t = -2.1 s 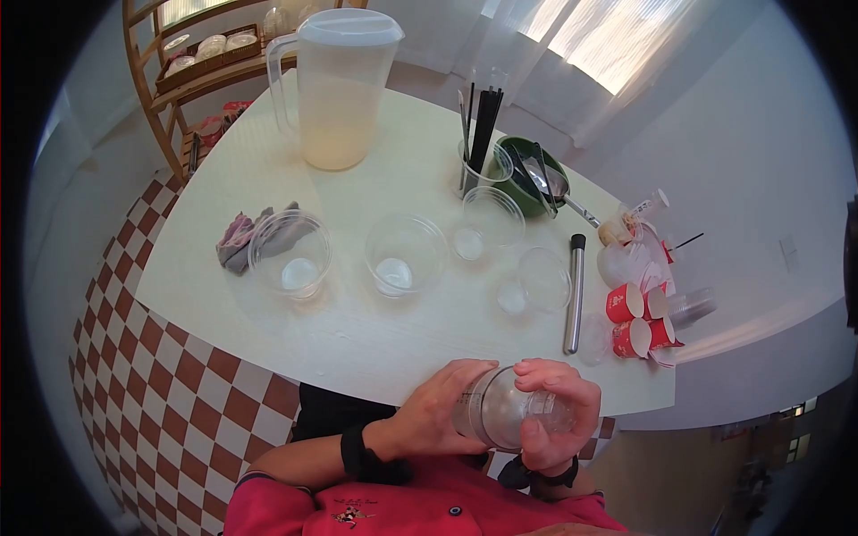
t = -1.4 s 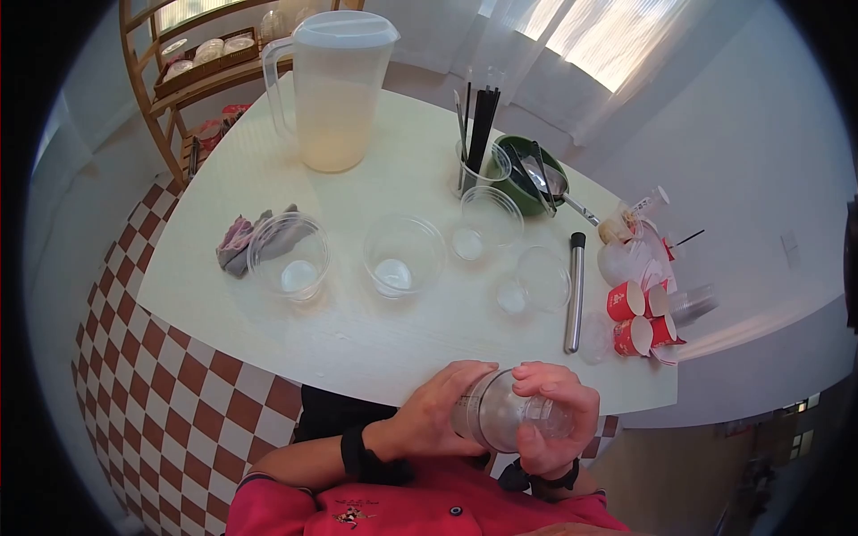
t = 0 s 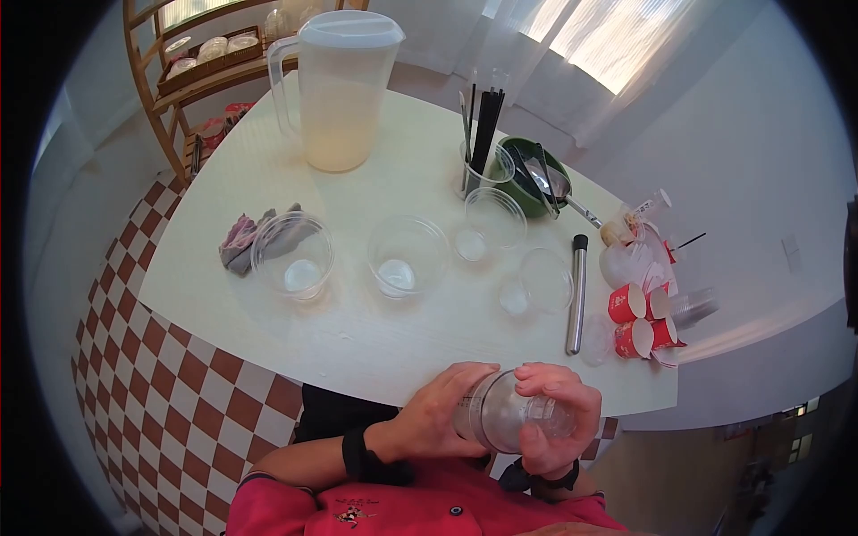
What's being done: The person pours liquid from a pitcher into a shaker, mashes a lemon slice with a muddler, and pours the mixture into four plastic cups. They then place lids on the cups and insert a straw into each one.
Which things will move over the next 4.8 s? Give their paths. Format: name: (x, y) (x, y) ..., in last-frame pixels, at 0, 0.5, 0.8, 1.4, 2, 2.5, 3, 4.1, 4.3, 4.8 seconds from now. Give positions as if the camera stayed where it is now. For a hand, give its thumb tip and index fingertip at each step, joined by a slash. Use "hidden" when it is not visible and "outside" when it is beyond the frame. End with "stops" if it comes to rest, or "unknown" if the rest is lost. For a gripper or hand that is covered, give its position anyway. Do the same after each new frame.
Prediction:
clear plastic cocktail shaker: (505, 410) (511, 412) (512, 418) (508, 397) (503, 387) (489, 381) (458, 364) (667, 252) (624, 237) (589, 245)
right hand: (515, 426)/(548, 385) (523, 431)/(552, 385) (517, 438)/(555, 396) (516, 419)/(555, 376) (502, 410)/(539, 370) (484, 389)/(516, 349) (470, 396)/(544, 302) (642, 268)/(664, 236) (598, 254)/(622, 223) (570, 268)/(587, 235)

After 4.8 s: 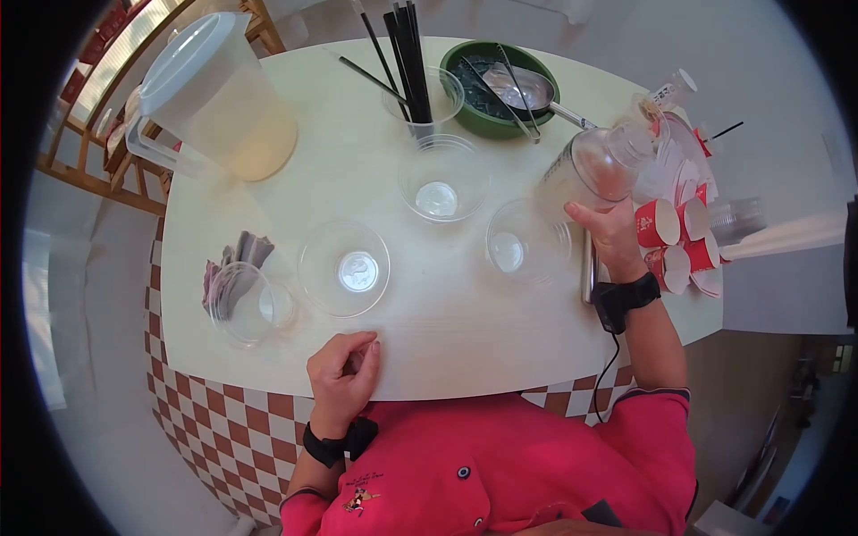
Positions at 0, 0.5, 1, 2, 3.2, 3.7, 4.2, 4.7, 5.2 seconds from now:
clear plastic cup: (346, 268) (346, 268) (346, 268) (346, 268) (346, 268) (352, 260) (315, 275) (390, 271) (338, 218)
red paper cup sleeve: (668, 268) (668, 268) (668, 268) (668, 268) (491, 336) (433, 307) (388, 277) (394, 267) (341, 224)
left hand: (372, 344)/(369, 336) (374, 345)/(369, 336) (374, 351)/(370, 341) (362, 338)/(363, 331) (368, 357)/(368, 348) (350, 315)/(342, 293) (332, 335)/(316, 321) (387, 325)/(386, 302) (366, 265)/(347, 221)
right hand: (567, 208)/(587, 154) (570, 222)/(597, 160) (549, 332)/(540, 327) (557, 333)/(561, 325) (520, 379)/(521, 375) (453, 344)/(456, 337) (427, 337)/(417, 311) (465, 335)/(462, 323) (467, 332)/(462, 322)

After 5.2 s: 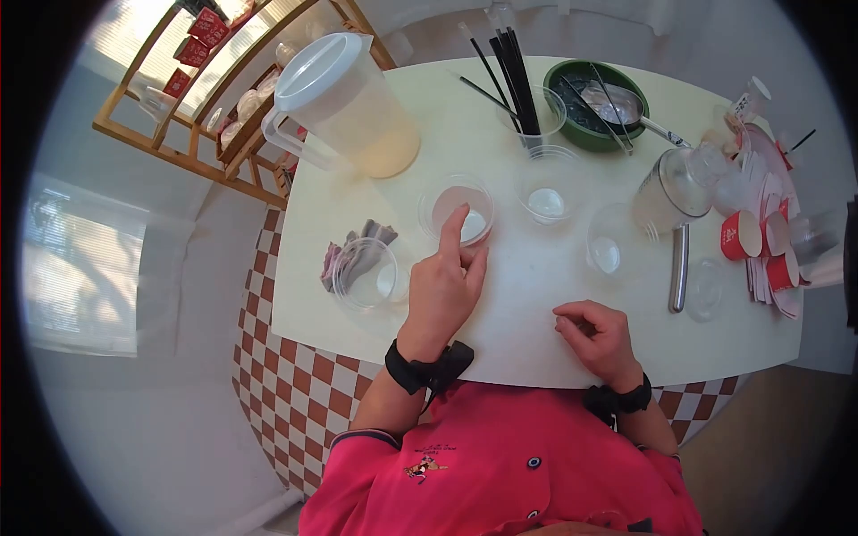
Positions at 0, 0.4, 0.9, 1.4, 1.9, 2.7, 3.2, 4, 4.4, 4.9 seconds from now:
clear plastic cup: (367, 275) (367, 275) (364, 276) (349, 291) (423, 317) (458, 298) (379, 255) (387, 253) stops
clear plastic cup: (548, 186) (548, 186) (548, 186) (548, 186) (548, 186) (548, 186) (548, 186) (548, 186) (552, 189) (491, 207)
red paper cup sleeve: (740, 236) (740, 236) (742, 238) (731, 291) (494, 316) (469, 296) (389, 258) stops
red paper cup sleeve: (775, 232) (775, 232) (775, 232) (775, 232) (775, 232) (775, 232) (775, 232) (779, 225) (596, 356) (554, 295)
left hand: (482, 253)/(468, 214) (355, 318)/(340, 300) (373, 299)/(347, 270) (362, 317)/(341, 306) (454, 357)/(407, 319) (458, 331)/(449, 314) (383, 286)/(368, 267) (444, 321)/(442, 295) (551, 258)/(542, 202) (510, 267)/(502, 250)
right hand: (562, 322)/(560, 313) (563, 325)/(560, 317) (746, 273)/(757, 262) (741, 329)/(743, 322) (522, 346)/(514, 329) (570, 335)/(569, 327) (685, 312)/(686, 301) (774, 253)/(772, 246) (620, 391)/(617, 380) (562, 360)/(560, 330)

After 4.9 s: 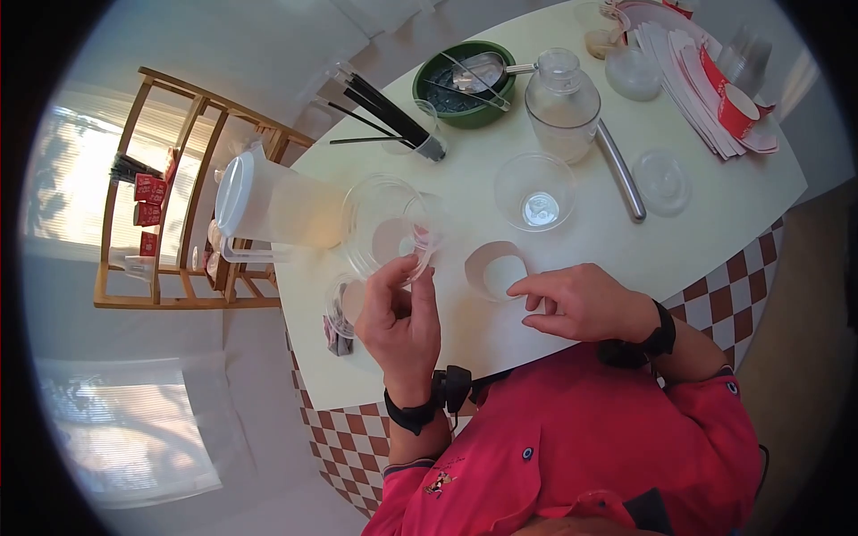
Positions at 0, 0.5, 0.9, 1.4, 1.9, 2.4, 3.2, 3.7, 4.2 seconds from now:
clear plastic cup: (391, 230) (483, 258) (456, 243) (444, 203) stops
clear plastic cup: (535, 194) (535, 194) (535, 194) (535, 194) (535, 194) (532, 198) (517, 230) stops
red paper cup sleeve: (497, 271) (485, 258) (470, 244) (453, 210) stops
red paper cup sleeve: (737, 111) (737, 111) (737, 111) (737, 111) (737, 109) (730, 107) (521, 232) stops
left hand: (423, 271)/(408, 261) (492, 300)/(478, 282) (478, 277)/(474, 263) (468, 260)/(440, 224) (506, 289)/(488, 250) (533, 246)/(526, 227) (517, 275)/(509, 256) (476, 331)/(472, 325) (468, 330)/(464, 321)
right hand: (533, 324)/(519, 298) (545, 329)/(528, 310) (543, 316)/(535, 307) (577, 316)/(568, 303) (733, 133)/(741, 113) (742, 139)/(739, 132) (579, 288)/(573, 275) (548, 305)/(544, 300) (487, 350)/(485, 343)

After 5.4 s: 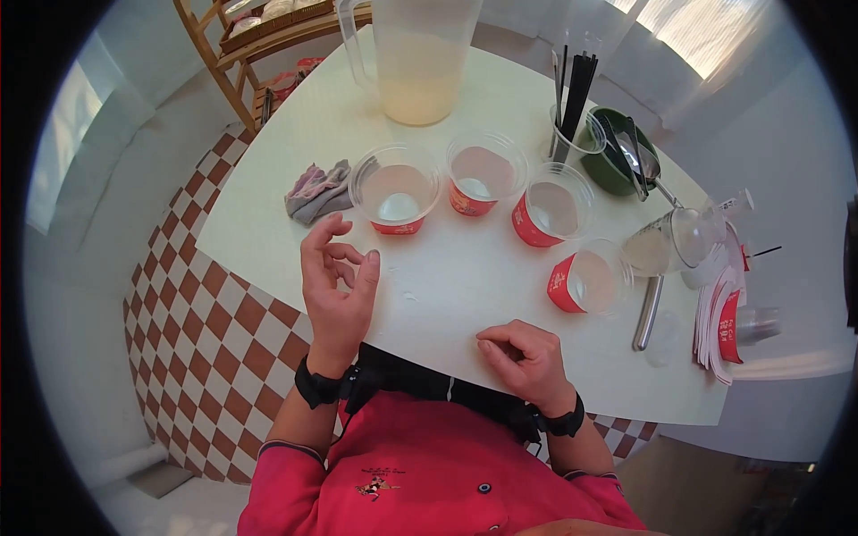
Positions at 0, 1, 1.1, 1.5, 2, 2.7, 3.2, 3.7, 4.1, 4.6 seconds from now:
clear plastic cocktail shaker: (672, 243) (672, 243) (672, 243) (672, 243) (672, 243) (668, 230) (667, 232) (661, 230) (657, 217) (652, 213)
clear plastic cup: (395, 189) (458, 198) stops
red paper cup sleeve: (397, 201) (458, 213) stops
left hand: (373, 255)/(339, 215) (420, 274)/(422, 222) (415, 267)/(415, 229) (404, 255)/(407, 247) (407, 257)/(407, 250) stops
right hand: (485, 344)/(484, 339) (456, 363)/(462, 356) (451, 364)/(456, 356) (480, 401)/(486, 385) (697, 243)/(741, 193) (683, 211)/(689, 194) (683, 206)/(685, 198) (680, 203)/(698, 179) (650, 206)/(715, 177) (645, 210)/(699, 173)

